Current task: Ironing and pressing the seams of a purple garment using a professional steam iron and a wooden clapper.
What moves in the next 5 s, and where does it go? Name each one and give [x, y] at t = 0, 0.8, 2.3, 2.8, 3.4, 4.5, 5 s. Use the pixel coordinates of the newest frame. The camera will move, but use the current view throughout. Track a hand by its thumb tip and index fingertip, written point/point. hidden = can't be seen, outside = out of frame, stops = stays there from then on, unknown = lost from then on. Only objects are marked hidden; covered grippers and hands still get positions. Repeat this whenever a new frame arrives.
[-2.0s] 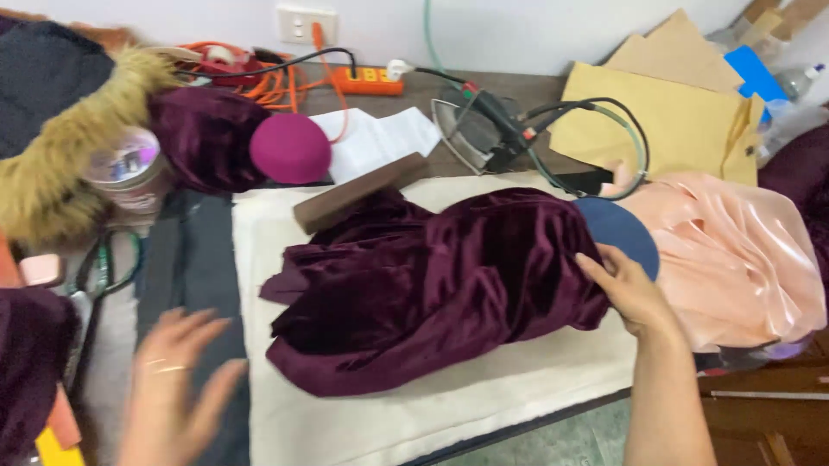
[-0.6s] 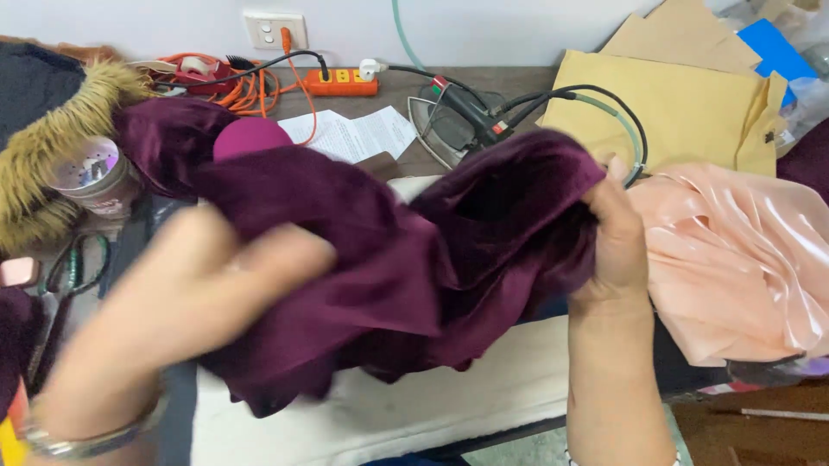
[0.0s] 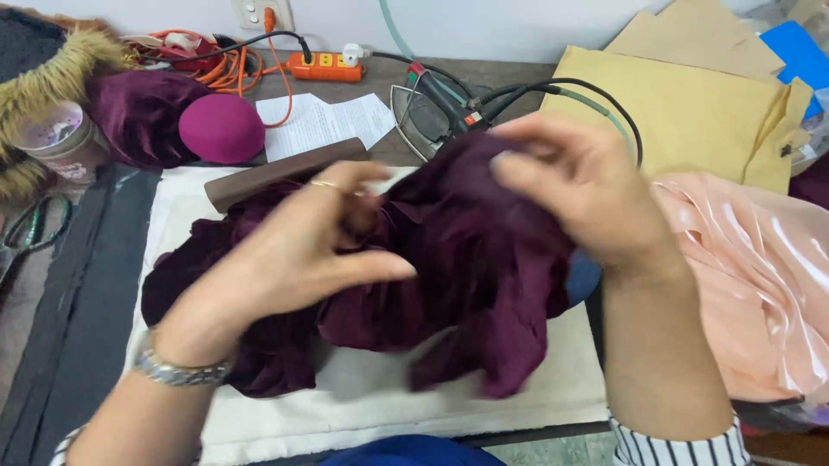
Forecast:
purple velvet garment: [382, 278] [237, 355] [400, 345] [425, 338] [446, 327] [308, 378] [320, 373]
left hand: [402, 272]/[384, 187] outside [61, 302]/[79, 259] [351, 333]/[354, 315] [344, 323]/[345, 305] [137, 367]/[143, 354] [141, 370]/[157, 361]
right hand: [501, 169]/[490, 149] [324, 249]/[268, 213] [565, 262]/[579, 273] [570, 253]/[567, 259] [579, 262]/[587, 252] [571, 286]/[563, 287] [508, 380]/[497, 361]

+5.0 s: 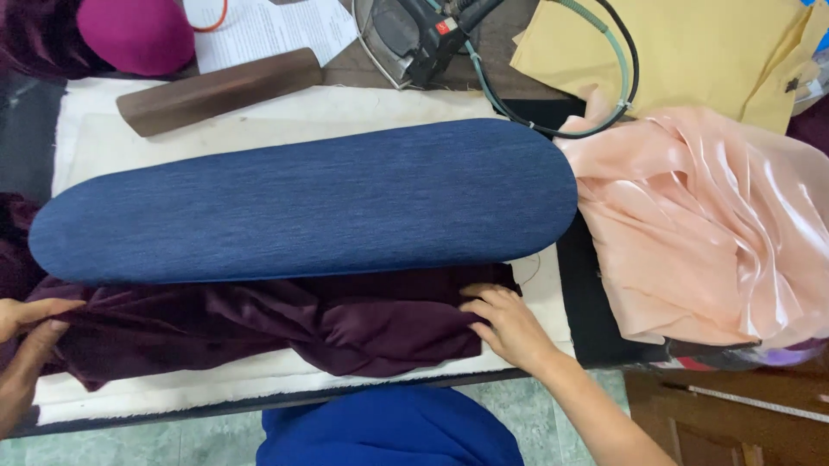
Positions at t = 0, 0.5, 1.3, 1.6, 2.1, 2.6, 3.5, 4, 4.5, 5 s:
purple velvet garment: [266, 324] [282, 285] [299, 251] [302, 254] [295, 272] [294, 297] [296, 305] [284, 309] [291, 276] [285, 280]
left hand: [56, 321]/[78, 310] [55, 156]/[59, 166] [111, 193]/[108, 195] [119, 205]/[109, 198] [113, 210]/[115, 200] [110, 249]/[114, 228] [57, 260]/[46, 258] unknown
right hand: [469, 330]/[459, 311] [591, 172]/[593, 188] [537, 174]/[543, 166] [547, 195]/[554, 180] [574, 182]/[574, 176] [648, 117]/[648, 103] [673, 124]/[672, 106] [650, 150]/[647, 142] [609, 127]/[606, 128] [549, 169]/[546, 163]

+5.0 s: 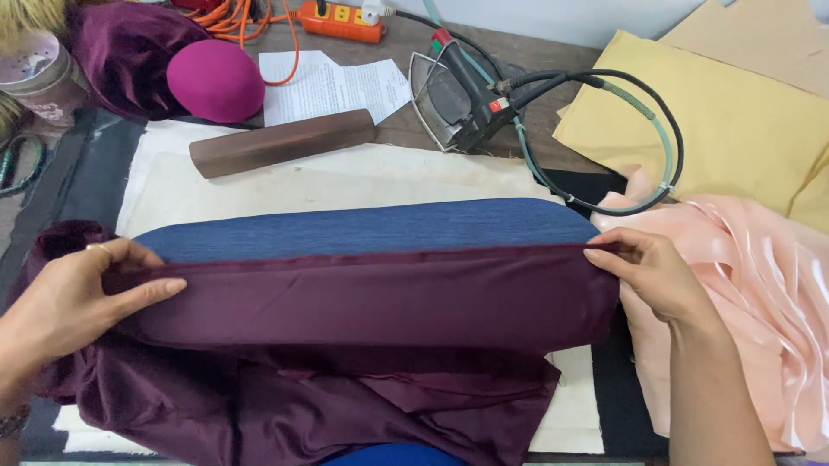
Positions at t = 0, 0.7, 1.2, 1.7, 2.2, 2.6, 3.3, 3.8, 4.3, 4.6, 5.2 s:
purple velvet garment: [317, 343] [325, 328] [318, 325] [315, 331] [316, 338] [314, 335] [313, 354] [313, 340] [307, 334] [306, 338] [327, 324]
left hand: [175, 287]/[160, 281] [178, 241]/[168, 245] [377, 292]/[382, 259] [410, 277]/[410, 265] [396, 247]/[405, 254] [370, 263]/[373, 244] [311, 275]/[295, 254] [317, 245]/[293, 249] [320, 249]/[335, 232] [410, 282]/[417, 248] [330, 289]/[343, 249]
right hand: [589, 255]/[586, 248] [589, 230]/[587, 227] [560, 233]/[555, 214] [556, 291]/[556, 300] [448, 320]/[451, 320] [577, 270]/[574, 249] [610, 280]/[616, 275] [586, 251]/[594, 237] [579, 232]/[563, 211] [471, 309]/[457, 262] [556, 162]/[548, 146]

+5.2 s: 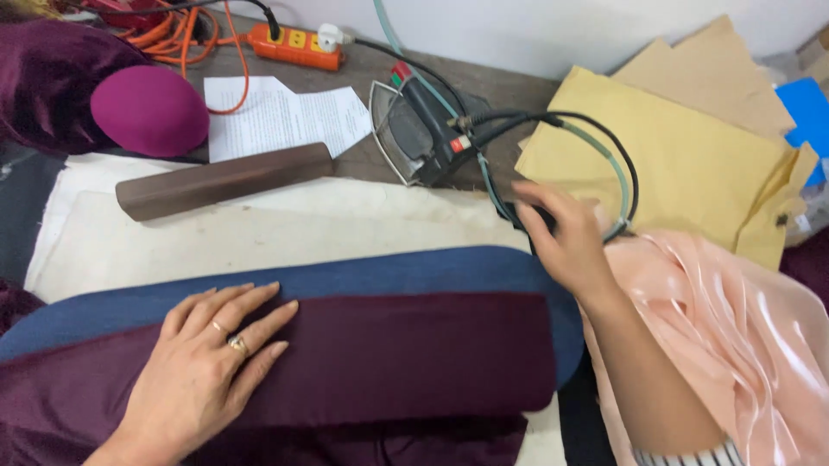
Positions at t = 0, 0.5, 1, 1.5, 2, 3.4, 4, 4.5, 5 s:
purple velvet garment: [278, 382] [278, 382] [278, 382] [278, 382] [231, 409] [196, 423] [183, 450] [190, 443] [239, 428]
steam iron: [421, 129] [421, 129] [517, 185] [568, 337] [489, 331] [269, 357] outside [218, 389] [550, 337]
left hand: [281, 350]/[296, 305] [290, 339]/[297, 305] [277, 346]/[295, 307] [277, 343]/[295, 306] [248, 335]/[263, 313] outside outside outside [61, 367]/[62, 361]
right hand: [521, 206]/[513, 188] [401, 93]/[430, 100] [517, 137]/[578, 181] [579, 311]/[574, 307] [482, 312]/[549, 322] [247, 350]/[335, 340] outside/[29, 387] [113, 406]/[260, 366] [541, 305]/[598, 300]

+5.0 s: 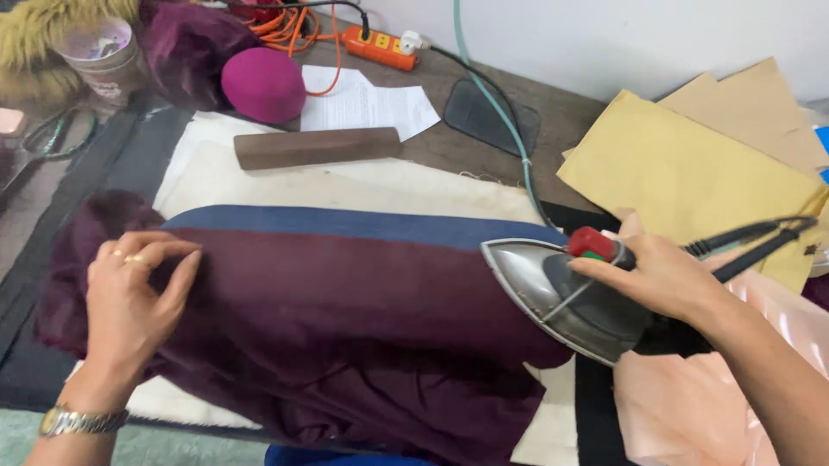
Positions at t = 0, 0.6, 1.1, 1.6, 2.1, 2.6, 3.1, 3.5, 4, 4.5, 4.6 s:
purple velvet garment: [311, 334] [313, 311] [215, 337] [242, 351] [239, 367] [252, 370] [342, 351] [436, 353] [452, 351] [428, 358] [423, 319]
steam iron: [576, 295] [542, 156] [486, 140] [482, 131] stops
left hand: [195, 258]/[195, 253] [195, 302]/[196, 289] [163, 311]/[147, 288] [235, 334]/[248, 322] [279, 339]/[278, 337] [321, 329]/[320, 319] [376, 305]/[368, 308] [358, 316]/[345, 319] [318, 311]/[319, 313] [185, 273]/[161, 258] [302, 200]/[279, 211]
right hand: [572, 264]/[622, 268] [531, 110]/[552, 132] [482, 108]/[493, 125] [461, 188]/[453, 190] [293, 364]/[294, 336] [388, 324]/[413, 339] [560, 325]/[549, 314] [796, 301]/[780, 300] outside/[819, 306] outside [724, 275]/[722, 269]

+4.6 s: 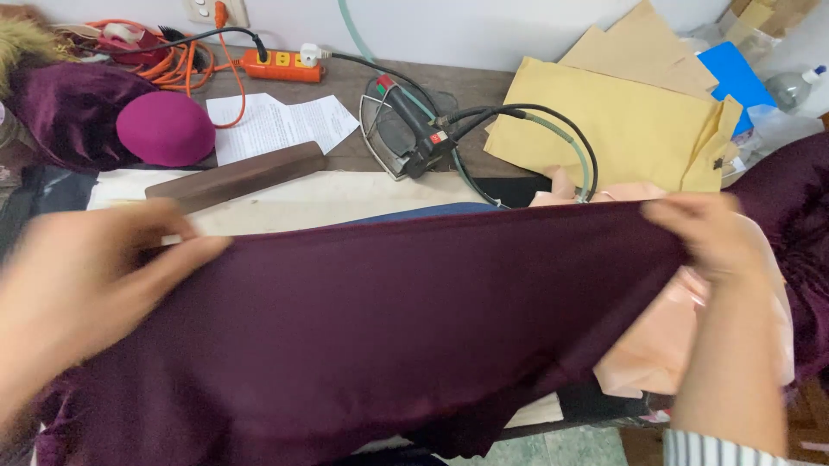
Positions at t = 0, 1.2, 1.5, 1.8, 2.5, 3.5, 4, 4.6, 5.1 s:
purple velvet garment: [376, 330] [369, 303] [364, 286] [374, 294] [349, 328] [294, 357] [321, 362] [328, 332] [249, 311]
steam iron: [404, 129] [404, 129] [403, 119] [417, 121] [545, 261] [363, 258] [372, 260] [534, 207] [412, 126]
left hand: [221, 245]/[200, 262] [265, 259]/[234, 279] [265, 257]/[234, 280] [270, 262]/[238, 282] [272, 262]/[241, 279] [158, 311]/[154, 313] [169, 291]/[165, 288] [178, 294]/[173, 294] [182, 291]/[179, 294]
right hand: [646, 212]/[644, 207] [468, 141]/[470, 120] [391, 102]/[403, 106] [402, 83]/[424, 99] [546, 241]/[551, 242] [318, 258]/[391, 231] [331, 265]/[410, 236] [508, 163]/[555, 179] [397, 88]/[415, 102]

